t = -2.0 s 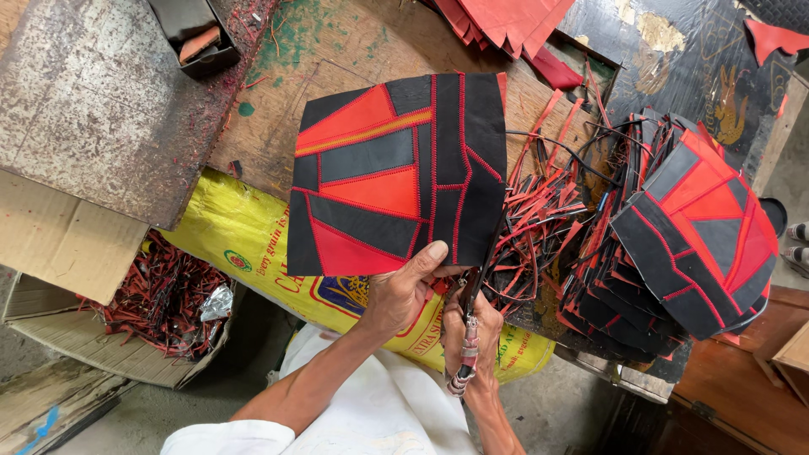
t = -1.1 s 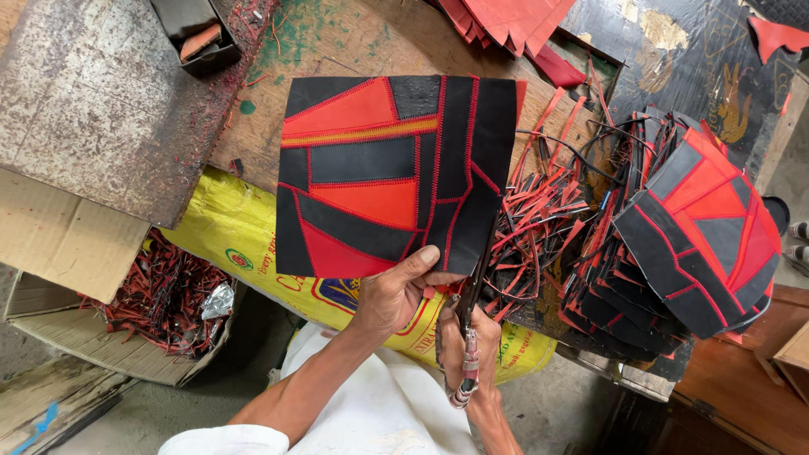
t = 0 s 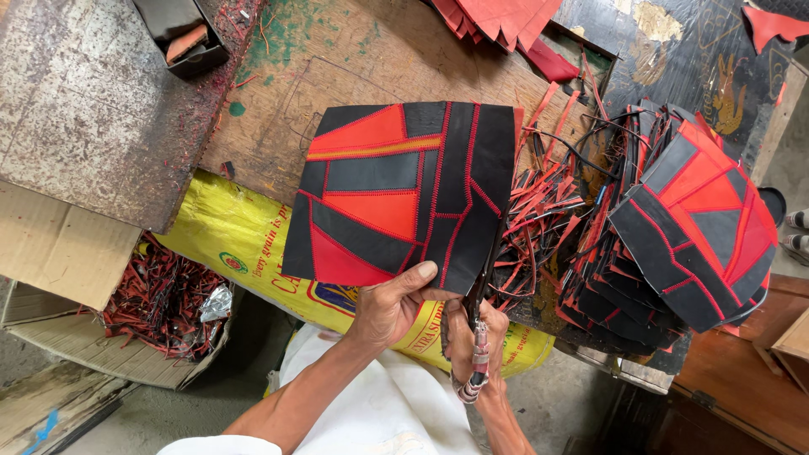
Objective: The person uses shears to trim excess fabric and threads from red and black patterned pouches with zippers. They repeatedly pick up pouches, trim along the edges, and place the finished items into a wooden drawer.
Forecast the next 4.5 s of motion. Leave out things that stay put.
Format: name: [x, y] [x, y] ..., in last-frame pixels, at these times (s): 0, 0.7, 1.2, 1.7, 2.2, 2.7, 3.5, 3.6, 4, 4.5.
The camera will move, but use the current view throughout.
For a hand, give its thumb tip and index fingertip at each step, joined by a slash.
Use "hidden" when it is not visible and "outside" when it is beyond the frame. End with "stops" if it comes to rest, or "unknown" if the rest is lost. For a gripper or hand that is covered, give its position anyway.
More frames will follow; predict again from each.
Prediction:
left hand: [421, 264]/[429, 248] [409, 268]/[417, 249] [410, 277]/[428, 269] [413, 278]/[427, 267] [414, 279]/[425, 260] [416, 281]/[430, 264] [414, 282]/[428, 270] [414, 282]/[432, 274] [411, 281]/[425, 269] [407, 278]/[415, 263]
right hand: [455, 302]/[451, 321] [443, 315]/[441, 326] [448, 310]/[444, 308] [451, 308]/[446, 309] [456, 310]/[451, 319] [450, 305]/[449, 306] [457, 309]/[453, 317] stops

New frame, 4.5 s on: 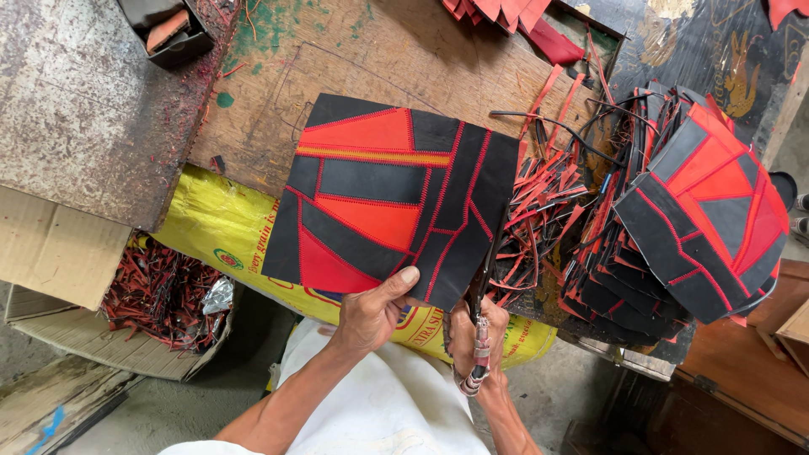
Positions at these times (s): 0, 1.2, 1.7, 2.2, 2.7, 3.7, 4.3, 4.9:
red and black patchwork pouch with orange stripe: [394, 202] [397, 224] [402, 225] [399, 225] [397, 224] [385, 202] [385, 196] [330, 230]
shears with cloth-wrapped handles: [479, 293] [491, 291] [491, 293] [492, 289] [492, 286] [514, 246] [510, 235] [480, 271]
left hand: [406, 271]/[414, 255] [411, 297]/[419, 272] [408, 293]/[417, 268] [404, 290]/[417, 268] [402, 289]/[411, 268] [406, 270]/[412, 259] [407, 302]/[435, 265] [393, 137]/[445, 103]
right hand: [459, 301]/[457, 320] [471, 288]/[466, 279] [467, 291]/[461, 301] [472, 298]/[468, 309] [469, 295]/[472, 316] [497, 267]/[474, 276] [474, 259]/[474, 273] [449, 301]/[448, 308]

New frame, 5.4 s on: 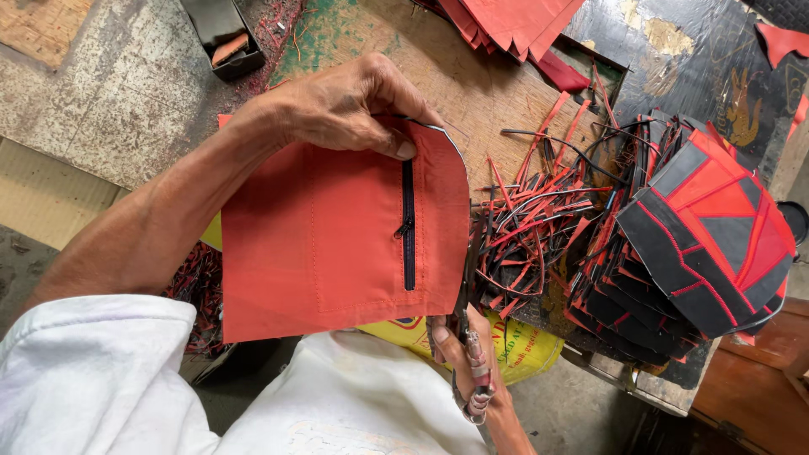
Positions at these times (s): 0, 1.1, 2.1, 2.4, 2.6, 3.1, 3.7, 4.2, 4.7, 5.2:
red and black patchwork pouch with orange stripe: [344, 227] [346, 227] [406, 167] [404, 171] [404, 170] [435, 120] [431, 146] [437, 152] stops
shears with cloth-wrapped handles: [465, 301] [464, 303] [513, 274] [507, 276] [508, 275] [517, 273] [478, 315] [480, 292] [479, 287] [481, 285]
left hand: [404, 159]/[444, 134] [404, 155]/[444, 135] [362, 179]/[361, 111] [358, 165]/[376, 80] [363, 137]/[371, 85] [407, 190]/[416, 172] [455, 200]/[454, 167] [472, 203]/[473, 177] [474, 202]/[476, 176] [478, 200]/[479, 172]
right hand: [434, 327]/[439, 327] [447, 326]/[449, 336] [486, 292]/[487, 314] [488, 288]/[486, 312] [490, 288]/[485, 308] [478, 293]/[480, 309] [456, 344]/[448, 334] [446, 299]/[461, 301] [446, 294]/[459, 304] [443, 291]/[460, 301]

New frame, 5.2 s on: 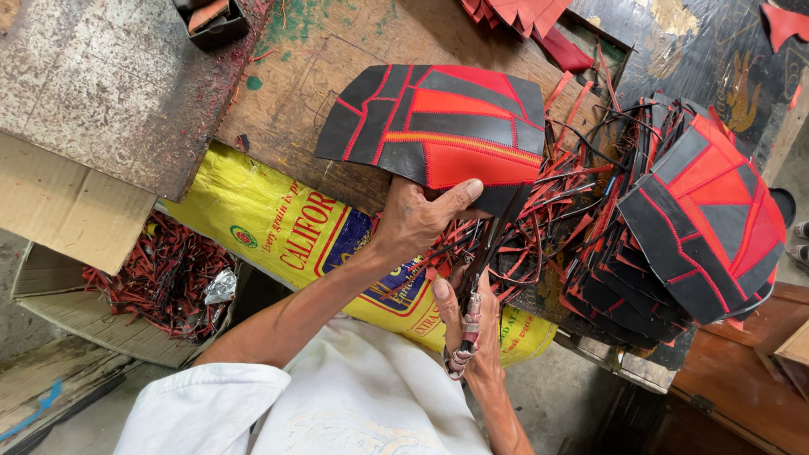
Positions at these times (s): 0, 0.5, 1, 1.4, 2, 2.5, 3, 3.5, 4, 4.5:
shears with cloth-wrapped handles: [477, 272] [479, 266] [483, 264] [481, 268] [483, 277] [480, 277] [480, 284] [469, 292] [422, 290] [411, 271]
left hand: [476, 185]/[477, 155] [475, 189]/[478, 165] [472, 186]/[475, 162] [470, 187]/[472, 159] [473, 190]/[480, 157] [471, 182]/[475, 153] [469, 180]/[472, 150] [457, 188]/[461, 163] [437, 383]/[400, 265] [421, 354]/[414, 255]
right hand: [439, 278]/[454, 288] [458, 272]/[454, 282] [460, 287]/[458, 292] [461, 291]/[459, 297] [464, 301]/[462, 308] [461, 311]/[458, 310] [462, 310]/[462, 320] [446, 303]/[450, 333] [396, 308]/[405, 293] [388, 298]/[391, 283]

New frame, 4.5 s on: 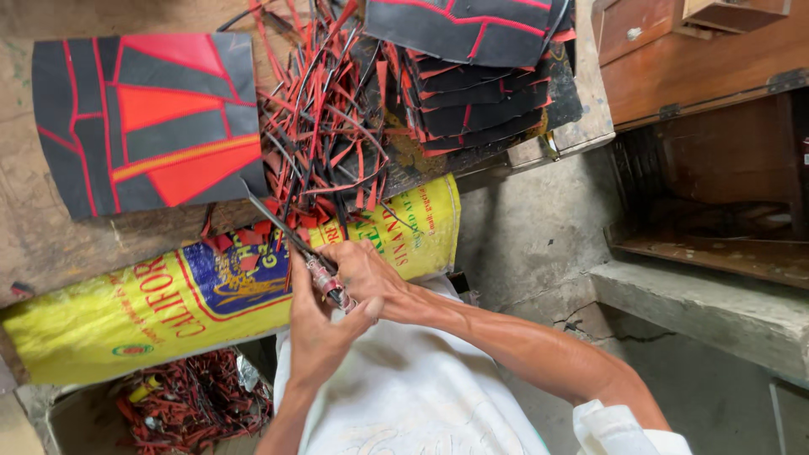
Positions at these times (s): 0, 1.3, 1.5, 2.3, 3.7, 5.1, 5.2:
red and black patchwork pouch with orange stripe: [149, 124] [103, 162] [101, 161] [101, 155] [100, 164] [124, 153] [137, 148]
shears with cloth-wrapped handles: [303, 250] [265, 117] [265, 117] [265, 117] [265, 117] [330, 95] [365, 112]
left hand: [375, 302]/[304, 232] [83, 245]/[61, 211] [82, 248]/[62, 212] [132, 240]/[117, 230] [100, 256]/[86, 243] [179, 216]/[178, 190] [215, 211]/[200, 177]
right hand: [325, 281]/[320, 267] [557, 135]/[567, 135] [549, 140]/[556, 140] [548, 135]/[563, 143] [558, 132]/[569, 106] [395, 152]/[380, 124] [432, 190]/[409, 156]

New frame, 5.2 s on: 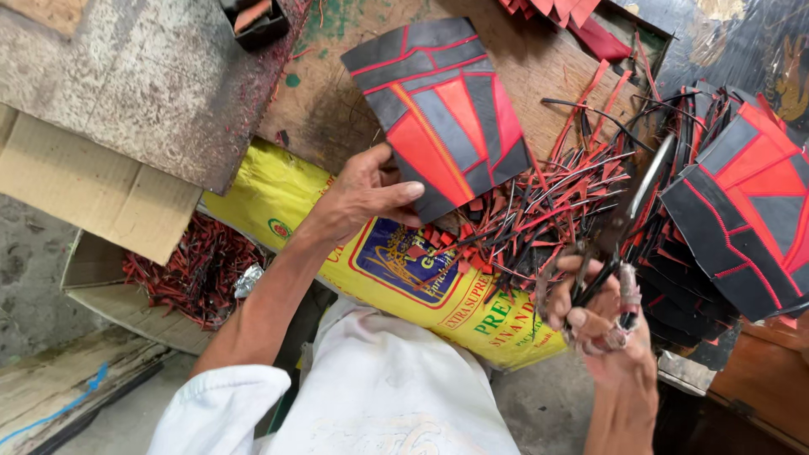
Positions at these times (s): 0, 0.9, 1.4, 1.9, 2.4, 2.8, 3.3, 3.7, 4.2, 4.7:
shears with cloth-wrapped handles: [613, 240] [428, 270] [426, 266] [428, 267] [428, 267] [432, 265] [430, 265] [434, 259] [432, 268] [435, 267]
left hand: [416, 186]/[422, 152] [420, 204]/[432, 156] [419, 204]/[431, 157] [421, 204]/[428, 159] [417, 203]/[422, 179] [422, 211]/[424, 199] [420, 211]/[427, 198] [423, 206]/[428, 194] [422, 215]/[430, 201] [428, 220]/[432, 215]
right hand: [577, 317]/[574, 275] [405, 293]/[422, 294] [403, 290]/[418, 295] [410, 290]/[420, 298] [420, 302]/[422, 304] [417, 294]/[422, 294] [424, 299]/[424, 301] [426, 293]/[426, 295] [422, 302]/[423, 305] [426, 303]/[424, 305]

